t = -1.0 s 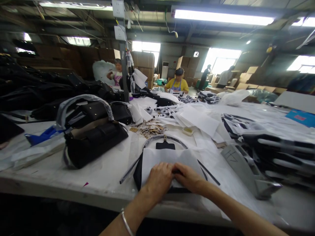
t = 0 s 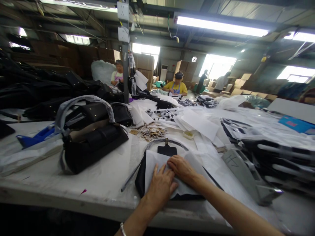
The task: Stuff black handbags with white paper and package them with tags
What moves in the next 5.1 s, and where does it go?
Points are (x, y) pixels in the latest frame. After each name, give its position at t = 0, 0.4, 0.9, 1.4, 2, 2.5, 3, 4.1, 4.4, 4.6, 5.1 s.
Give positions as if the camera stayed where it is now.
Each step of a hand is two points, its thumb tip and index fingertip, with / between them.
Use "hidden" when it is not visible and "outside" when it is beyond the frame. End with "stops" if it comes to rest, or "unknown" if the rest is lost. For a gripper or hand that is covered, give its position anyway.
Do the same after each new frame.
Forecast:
black handbag with gold clasp: (170, 172) (171, 171) (170, 172) (170, 174) (171, 175) (173, 179) (173, 178) stops
thin white paper sheet: (171, 172) (172, 172) (170, 176) (170, 177) (173, 177) (175, 186) (175, 186) (173, 179) stops
left hand: (176, 184)/(177, 174) (166, 163)/(167, 163) (168, 162)/(165, 162) (168, 163)/(165, 160) (163, 160)/(164, 161) (155, 162)/(161, 157) (165, 162)/(167, 161) (173, 187)/(178, 179) (172, 187)/(177, 181) (174, 188)/(178, 184) (179, 197)/(181, 187)
right hand: (170, 161)/(169, 165) (169, 165)/(168, 164) (170, 161)/(172, 165) (173, 156)/(176, 148) (174, 153)/(181, 143) (184, 173)/(174, 166) (176, 180)/(173, 174) (175, 177)/(172, 169) (175, 175)/(171, 169) stops

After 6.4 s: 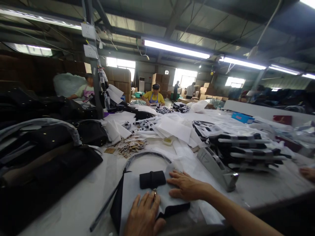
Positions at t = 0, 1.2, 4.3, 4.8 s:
thin white paper sheet: (152, 195) (153, 195) (153, 189) (154, 190)
left hand: (155, 218)/(160, 196) (160, 225)/(159, 197) outside/(189, 196) (157, 210)/(163, 193)
right hand: (171, 195)/(166, 180) (155, 194)/(157, 197) (160, 187)/(155, 183) (162, 195)/(162, 196)

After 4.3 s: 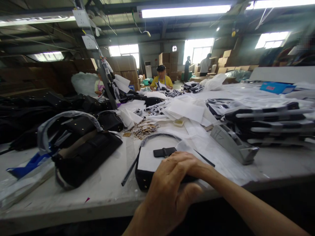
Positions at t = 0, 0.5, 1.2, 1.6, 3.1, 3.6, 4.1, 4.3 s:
thin white paper sheet: (162, 161) (166, 163) (163, 163) (166, 165) (165, 163) (167, 162) stops
white foam tube: hidden hidden hidden hidden hidden hidden outside (229, 217)
left hand: (198, 193)/(193, 165) (168, 177)/(173, 165) (165, 174)/(172, 166) (166, 178)/(173, 169) (164, 177)/(173, 167) unknown
right hand: (170, 161)/(166, 158) (173, 166)/(173, 168) (181, 175)/(171, 166) (181, 172)/(171, 167) (288, 194)/(278, 190) outside outside (234, 224)/(223, 211)

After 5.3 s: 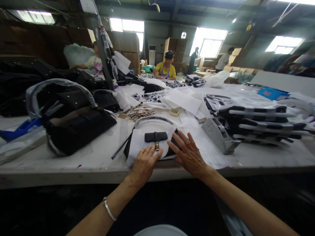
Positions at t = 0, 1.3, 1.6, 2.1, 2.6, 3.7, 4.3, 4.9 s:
black handbag with gold clasp: (154, 146) (155, 142) (153, 137) (151, 137) (149, 136) (147, 136) (146, 127) (143, 124)
thin white paper sheet: (153, 147) (154, 143) (153, 136) (150, 135) (149, 136) (148, 136) (135, 126) (142, 109)
white foam tube: hidden hidden hidden hidden hidden hidden (153, 129) (148, 122)
long translucent white wrapping strip: hidden hidden hidden hidden hidden hidden (185, 125) (185, 152)
left hand: (150, 157)/(162, 148) (154, 151)/(161, 145) (147, 144)/(159, 137) (150, 142)/(156, 136) (147, 145)/(153, 141) (146, 145)/(153, 140) (138, 134)/(140, 128) (136, 130)/(134, 125)
right hand: (175, 152)/(166, 143) (167, 157)/(161, 143) (165, 143)/(159, 133) (161, 141)/(157, 137) (163, 148)/(155, 143) (176, 132)/(171, 128) (180, 120)/(180, 123) (177, 136)/(176, 126)

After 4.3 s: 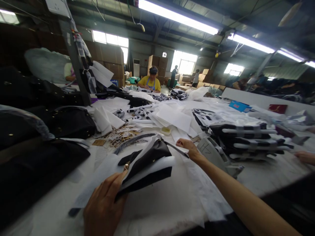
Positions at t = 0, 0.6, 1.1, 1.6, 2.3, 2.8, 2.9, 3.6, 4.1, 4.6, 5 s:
black handbag with gold clasp: (135, 170) (131, 165) (134, 162) (133, 160) (148, 176) (146, 178) (146, 178) (143, 179) (147, 178) stops
thin white paper sheet: (118, 172) (129, 142) (131, 140) (128, 139) (149, 178) (147, 180) (147, 181) (143, 184) (147, 183) stops
white foam tube: (147, 171) (139, 160) (141, 158) (139, 156) hidden hidden hidden hidden hidden hidden hidden
white rectangular foam pad: hidden hidden hidden hidden hidden (111, 121) (112, 122) (130, 170) (149, 180) (148, 181) (147, 177)
long translucent white wrapping strip: (183, 151) (189, 193) (182, 195) (168, 191) hidden hidden hidden (178, 230) stops
left hand: (123, 186)/(126, 174) (120, 180)/(117, 170) (123, 178)/(119, 169) (121, 176)/(117, 169) (151, 198)/(156, 184) unknown
right hand: (175, 144)/(176, 147) (175, 168)/(173, 154) (160, 181)/(160, 164) (162, 149)/(158, 148) (169, 214)/(160, 214) (117, 126)/(121, 120) (116, 126)/(121, 120) (163, 162)/(151, 159) (174, 182)/(163, 184) (155, 188)/(145, 179) (161, 185)/(148, 181)

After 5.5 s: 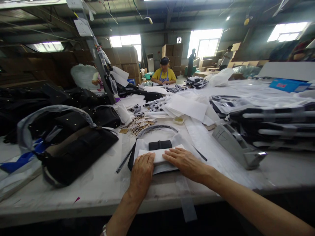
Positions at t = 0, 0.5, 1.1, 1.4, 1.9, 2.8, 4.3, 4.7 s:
long translucent white wrapping strip: (184, 190) (184, 190) (184, 190) (184, 190) (184, 190) (180, 175) (182, 188) (176, 176)
left hand: (150, 162)/(155, 154) (150, 164)/(156, 160) (152, 164)/(158, 158) (161, 177)/(165, 159) (165, 169)/(167, 160) (178, 179)/(173, 160) (171, 169)/(170, 159) (168, 169)/(174, 160)
right hand: (173, 161)/(162, 158) (174, 168)/(167, 165) (165, 174)/(161, 158) (169, 169)/(163, 159) (177, 169)/(169, 163) (173, 145)/(169, 147) (180, 171)/(176, 173) (179, 207)/(178, 206)

